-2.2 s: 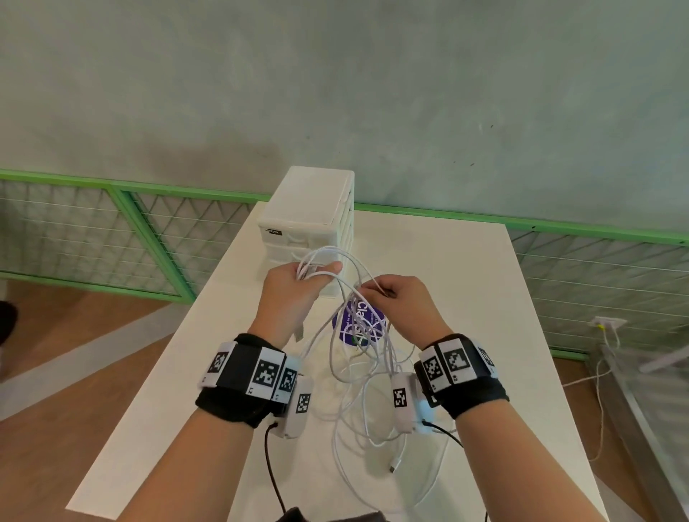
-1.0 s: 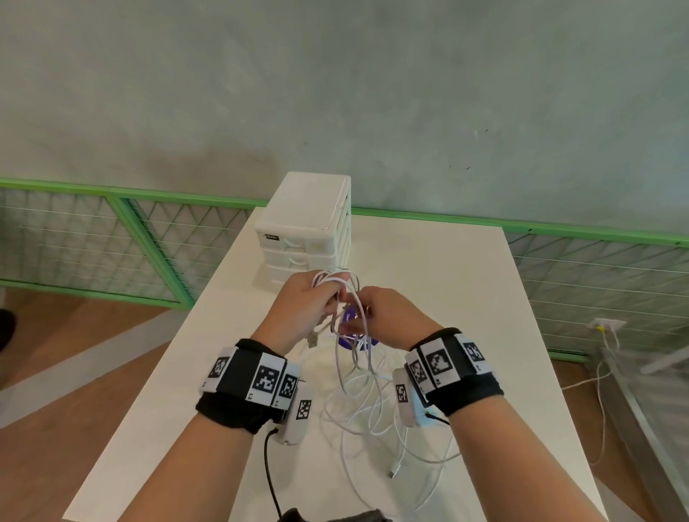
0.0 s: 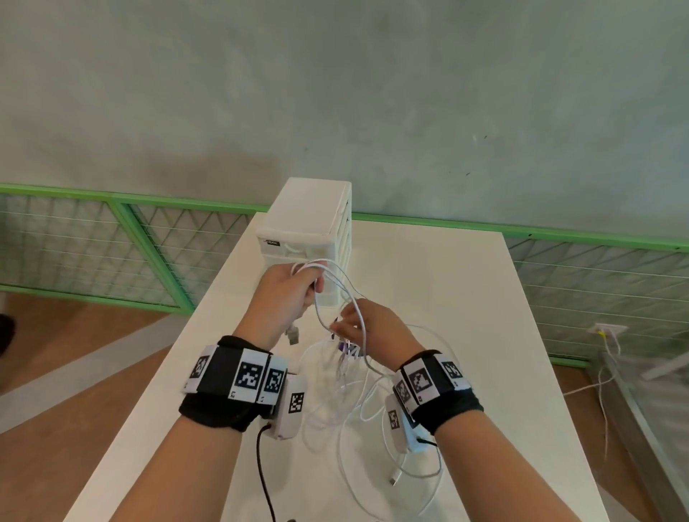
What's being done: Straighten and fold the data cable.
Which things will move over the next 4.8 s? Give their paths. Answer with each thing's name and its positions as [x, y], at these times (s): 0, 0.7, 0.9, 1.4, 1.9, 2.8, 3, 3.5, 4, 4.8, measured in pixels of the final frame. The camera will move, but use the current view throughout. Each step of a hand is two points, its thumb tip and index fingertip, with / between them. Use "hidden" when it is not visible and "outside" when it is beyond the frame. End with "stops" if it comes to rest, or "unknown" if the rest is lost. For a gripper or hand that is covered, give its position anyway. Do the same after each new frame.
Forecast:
bunch of white data cables: [355, 371] [364, 361] [366, 354] [385, 348] [386, 345] [372, 347] [361, 339] [368, 345] [375, 356] [382, 339]
left hand: [320, 269]/[316, 292] [296, 270]/[296, 285] [297, 246]/[297, 265] [348, 244]/[309, 256] [299, 232]/[281, 245] [341, 211]/[343, 229] [298, 196]/[304, 207] [321, 215]/[325, 231] [345, 234]/[345, 251] [333, 197]/[341, 229]
right hand: [330, 325]/[339, 337] [388, 325]/[372, 302] [389, 333]/[366, 321] [437, 293]/[423, 281] [464, 308]/[446, 294] [395, 299]/[392, 289] [413, 315]/[406, 311] [450, 309]/[445, 285] [368, 289]/[364, 293] [397, 296]/[392, 309]

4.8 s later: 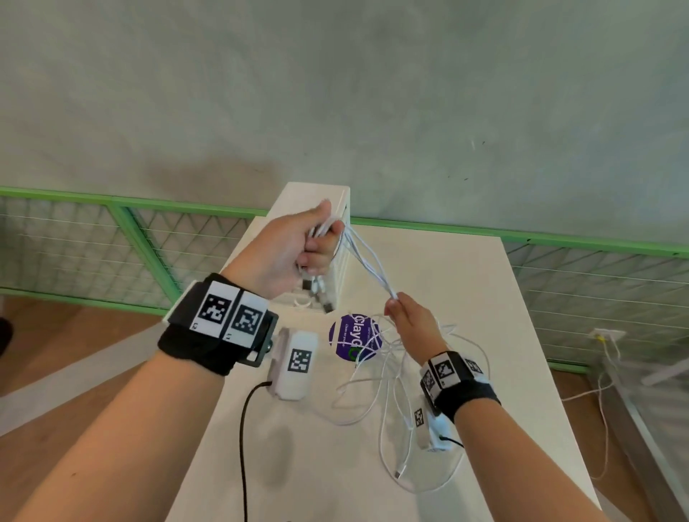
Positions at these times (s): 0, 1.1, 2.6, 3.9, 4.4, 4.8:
bunch of white data cables: [379, 344] [351, 347] [359, 339] [364, 344] [360, 349] [366, 346]
left hand: [329, 202]/[338, 235] [281, 193]/[291, 194] [306, 225]/[301, 256] [359, 280]/[332, 302] [333, 292]/[316, 304] [325, 300]/[307, 307]
right hand: [394, 301]/[389, 314] [346, 343]/[348, 348] [391, 312]/[406, 288] [371, 285]/[368, 287] [387, 282]/[375, 276] [437, 285]/[409, 265]

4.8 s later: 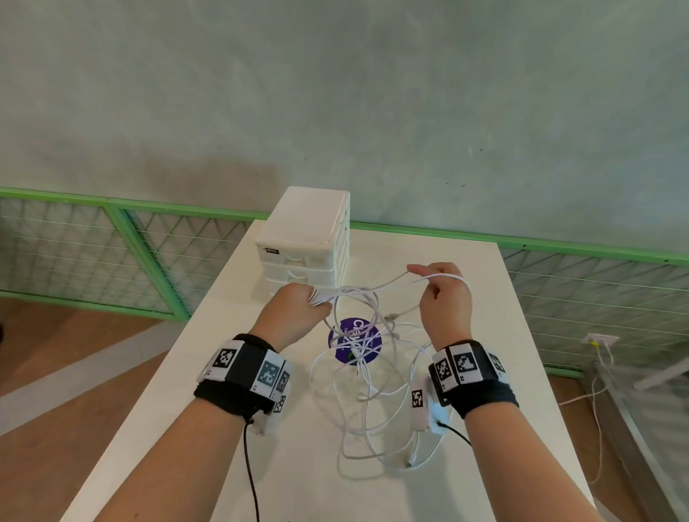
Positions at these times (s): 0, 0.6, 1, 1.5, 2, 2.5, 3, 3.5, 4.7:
bunch of white data cables: [368, 350] [365, 355] [366, 348] [364, 337] [350, 328] [352, 325] [352, 326] [350, 326] [351, 341]
left hand: [327, 303]/[309, 311] [344, 272]/[336, 297] [330, 261]/[320, 283] [314, 240]/[310, 257] [281, 221]/[280, 234] [282, 210]/[282, 222] [256, 212]/[257, 225] [237, 216]/[242, 224] [322, 268]/[324, 290]
right hand: [438, 290]/[410, 270] [377, 294]/[367, 297] [387, 323]/[378, 323] [410, 319]/[417, 322] [383, 335]/[376, 319] [398, 297]/[397, 321] [391, 323]/[392, 310] [428, 303]/[421, 318] [367, 292]/[355, 298]

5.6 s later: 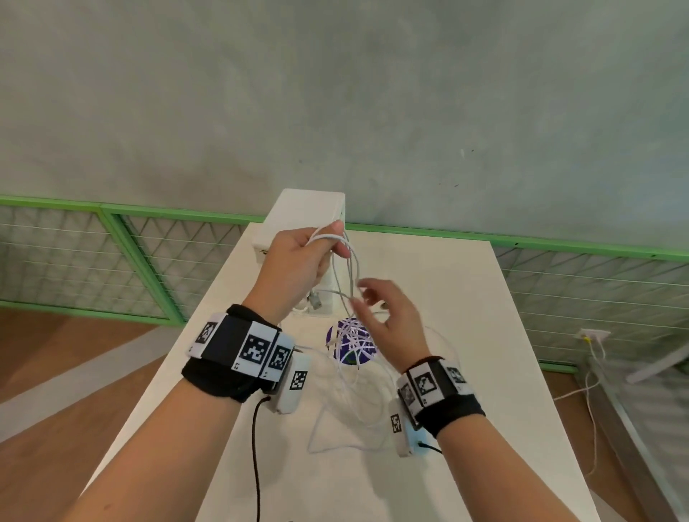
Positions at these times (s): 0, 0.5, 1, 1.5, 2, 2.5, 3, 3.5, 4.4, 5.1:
bunch of white data cables: [350, 334] [350, 331] [351, 331] [361, 327] [357, 343] [368, 352] [358, 334] [363, 364] [353, 327] [356, 311]
left hand: [337, 220]/[345, 258] [303, 204]/[321, 240] [342, 212]/[351, 251] [278, 163]/[295, 197] [370, 219]/[361, 252] [352, 234]/[343, 278] [260, 178]/[296, 171] [333, 251]/[345, 276] [304, 235]/[307, 261] [354, 283]/[343, 309]
right hand: [356, 298]/[357, 280] [358, 350]/[388, 316] [342, 311]/[341, 308] [404, 344]/[395, 345] [332, 271]/[343, 230] [372, 254]/[366, 253] [376, 289]/[363, 288] [353, 279]/[342, 286] [382, 315]/[376, 309] [386, 284]/[377, 288]

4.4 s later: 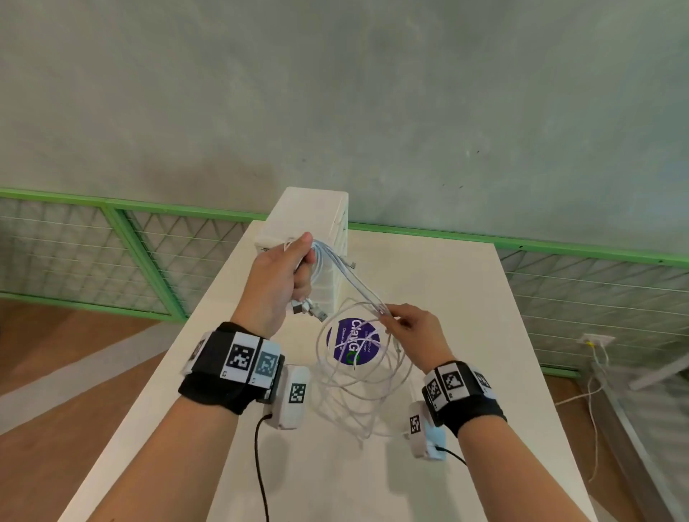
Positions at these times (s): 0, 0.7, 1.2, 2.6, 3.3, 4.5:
bunch of white data cables: [353, 328] [356, 312] [353, 305] [352, 341] [356, 334] [349, 311]
left hand: [305, 234]/[308, 261] [354, 283]/[343, 310] [320, 295]/[308, 308] [255, 246]/[260, 265] [344, 247]/[336, 278] [283, 185]/[318, 223]
right hand: [383, 316]/[377, 310] [387, 285]/[378, 289] [398, 287]/[390, 292] [410, 337]/[420, 354] [356, 284]/[344, 285] [352, 320]/[348, 339]

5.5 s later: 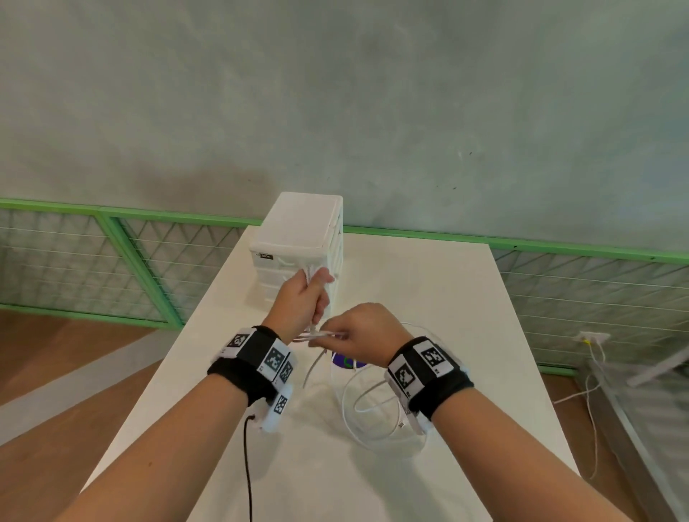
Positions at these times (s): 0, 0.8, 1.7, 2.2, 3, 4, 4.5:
bunch of white data cables: [350, 361] [371, 355] [349, 318] [343, 304] [326, 333] [347, 345] [345, 342]
left hand: [322, 267]/[332, 282] [362, 302]/[341, 325] [340, 248]/[338, 280] [299, 216]/[315, 240] [307, 245]/[313, 261] [370, 311]/[354, 328] [363, 291]/[387, 294]
right hand: [310, 342]/[321, 341] [378, 303]/[377, 308] [374, 275]/[359, 271] [359, 327]/[347, 343] [342, 357]/[331, 355] [354, 290]/[340, 292] [362, 333]/[359, 339]

